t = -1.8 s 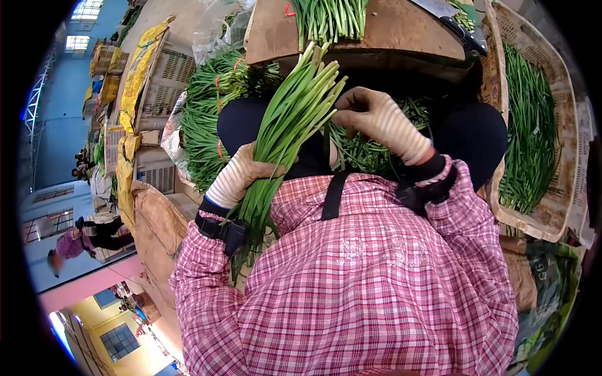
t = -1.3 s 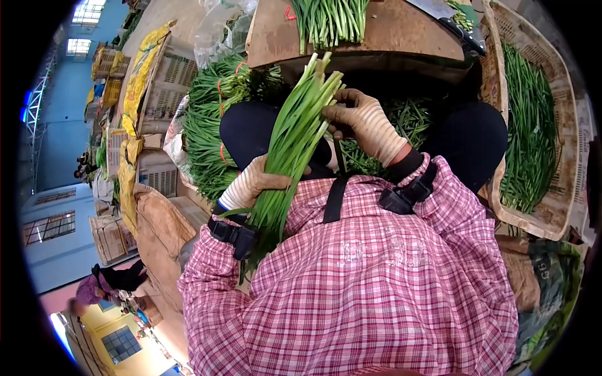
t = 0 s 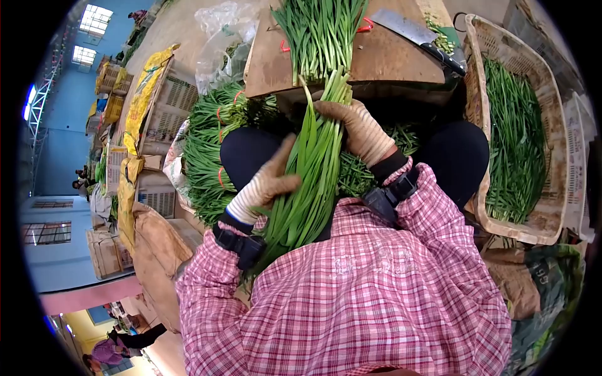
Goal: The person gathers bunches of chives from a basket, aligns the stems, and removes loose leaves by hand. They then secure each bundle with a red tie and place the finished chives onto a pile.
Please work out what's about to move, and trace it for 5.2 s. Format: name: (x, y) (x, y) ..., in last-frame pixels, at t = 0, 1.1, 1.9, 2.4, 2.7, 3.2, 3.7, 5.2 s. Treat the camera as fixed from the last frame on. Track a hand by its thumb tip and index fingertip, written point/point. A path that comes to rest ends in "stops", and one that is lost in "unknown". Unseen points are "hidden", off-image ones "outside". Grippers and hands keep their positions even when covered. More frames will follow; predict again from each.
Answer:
handful of green chives: (310, 169) (267, 139) (205, 43) (246, 21) (227, 31) (203, 88) (225, 87) (247, 85)
left hand: (305, 180)/(310, 148) (238, 150)/(292, 122) (195, 65)/outside (276, 47)/(255, 21) (263, 48)/(244, 26) (191, 81)/(198, 68) (204, 88)/(216, 71) (224, 76)/(239, 68)
right hand: (322, 104)/(312, 97) (299, 217)/(277, 230) (154, 20)/(151, 4) (228, 37)/(238, 5) (211, 51)/(218, 30) (295, 86)/(310, 65) (312, 73)/(316, 73) (320, 93)/(319, 91)

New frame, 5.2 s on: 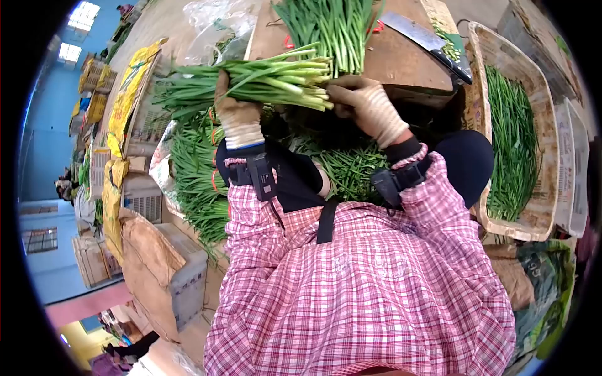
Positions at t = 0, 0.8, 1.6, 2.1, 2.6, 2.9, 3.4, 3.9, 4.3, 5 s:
handful of green chives: (246, 83) (251, 83) (250, 88) (255, 90) (255, 88) (257, 87) (271, 81) (270, 83) (258, 67) (282, 81)
left hand: (222, 72)/(238, 63) (217, 74)/(235, 63) (224, 81)/(235, 64) (223, 84)/(228, 67) (219, 85)/(229, 65) (228, 83)/(243, 59) (246, 74)/(263, 59) (248, 74)/(263, 59) (274, 61)/(287, 53) (308, 110)/(329, 96)
right hand: (331, 95)/(327, 92) (361, 82)/(350, 90) (338, 81)/(347, 80) (359, 69)/(355, 73) (368, 80)/(358, 87) (357, 86)/(353, 86) (394, 64)/(370, 62) (412, 66)/(386, 56) (335, 107)/(339, 62) (327, 130)/(337, 107)

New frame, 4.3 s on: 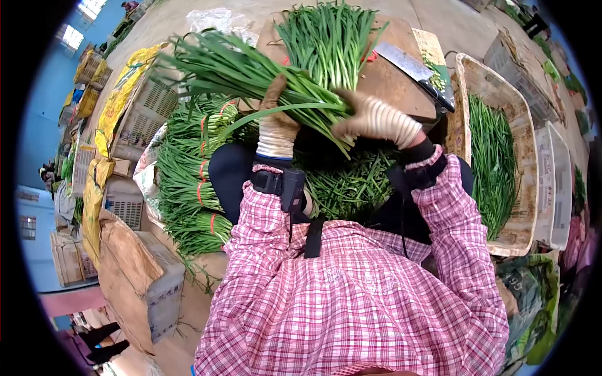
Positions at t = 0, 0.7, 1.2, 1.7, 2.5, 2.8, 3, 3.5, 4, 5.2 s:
handful of green chives: (263, 83) (283, 100) (260, 66) (344, 46) (340, 46) hidden hidden hidden hidden hidden
left hand: (280, 79)/(291, 73) (306, 129)/(325, 118) (292, 82)/(295, 62) (337, 36)/(315, 35) (356, 66)/(331, 30) (317, 36)/(313, 25) (325, 47)/(312, 27) (319, 55)/(320, 34) (319, 56)/(323, 41) (322, 57)/(316, 38)
right hand: (332, 128)/(338, 86) (322, 149)/(331, 128) (307, 133)/(327, 105) (325, 80)/(345, 83) (328, 79)/(346, 83) (344, 79)/(363, 85) (343, 55)/(360, 56) (343, 64)/(362, 61) (342, 62)/(354, 50) (331, 50)/(342, 53)

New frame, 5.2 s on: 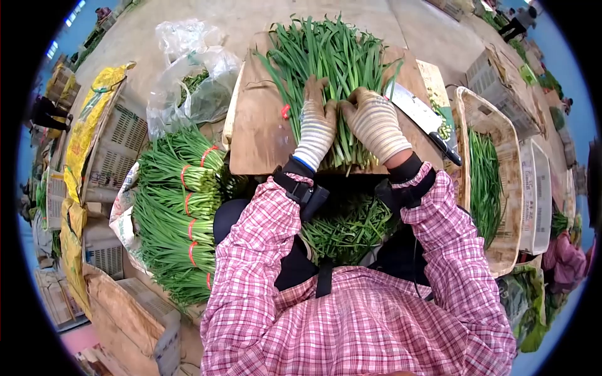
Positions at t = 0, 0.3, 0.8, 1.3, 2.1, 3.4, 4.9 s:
few loose chive stalks: hidden hidden hidden hidden hidden (364, 195) (332, 213)
left hand: (329, 104)/(322, 78) (332, 103)/(322, 78) (333, 103)/(321, 79) (333, 103)/(317, 78) (331, 97)/(314, 78) (358, 240)/(351, 222) (337, 225)/(337, 201)
right hand: (345, 100)/(355, 102) (346, 98)/(354, 100) (348, 101)/(354, 101) (346, 105)/(353, 104) (351, 111)/(357, 107) (399, 200)/(405, 199) (370, 283)/(347, 250)

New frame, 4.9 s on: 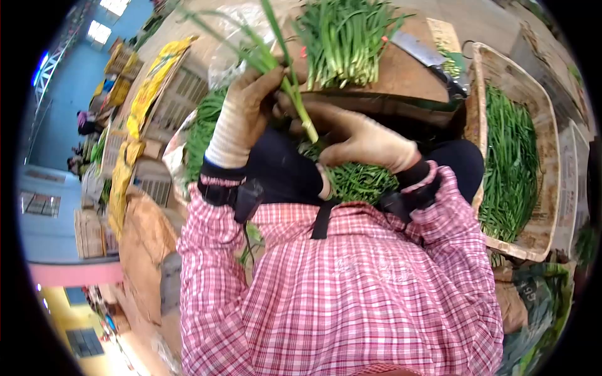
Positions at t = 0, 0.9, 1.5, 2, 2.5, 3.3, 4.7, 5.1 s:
red tie: (304, 52) (304, 52) (304, 52) (304, 52) (304, 52) (304, 52) (304, 52) (386, 48)
left hand: (274, 72)/(288, 70) (349, 47)/(336, 43) (361, 39)/(365, 28) (365, 47)/(365, 38) (364, 53)/(382, 49) (310, 40)/(307, 36) (316, 68)/(312, 59) (303, 61)/(296, 53)
right hand: (321, 151)/(303, 117) (385, 75)/(386, 78) (373, 41)/(372, 44) (372, 87)/(372, 85) (370, 85)/(375, 80) (365, 59)/(373, 52) (356, 64)/(375, 57) (395, 52)/(402, 52)

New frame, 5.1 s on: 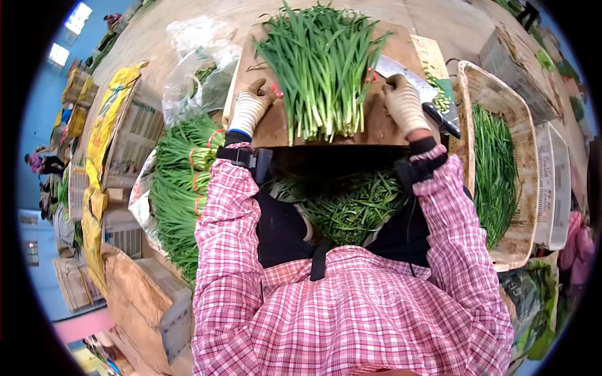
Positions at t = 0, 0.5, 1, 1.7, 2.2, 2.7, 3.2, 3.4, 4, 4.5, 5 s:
red tie: (370, 75) (369, 85) (348, 95) (365, 91) (371, 67) (366, 68) (368, 74) (366, 84) (374, 77) (373, 78) hidden
left hand: (274, 93)/(264, 82) (281, 83)/(281, 83) (352, 96)/(351, 92) (368, 94)/(368, 93) (377, 70)/(376, 74) (372, 69)/(370, 72) (374, 71)/(370, 73) (374, 70)/(371, 70) (370, 72)/(368, 73) (371, 72)/(371, 74) (366, 89)/(377, 78)
right hand: (383, 83)/(389, 81) (382, 81)/(379, 84) (361, 49)/(363, 51) (379, 56)/(378, 54) (379, 66)/(377, 63) (381, 74)/(379, 71) (385, 87)/(381, 79) (384, 92)/(380, 84) (379, 99)/(371, 92) (372, 95)/(371, 91) (373, 85)/(373, 81)

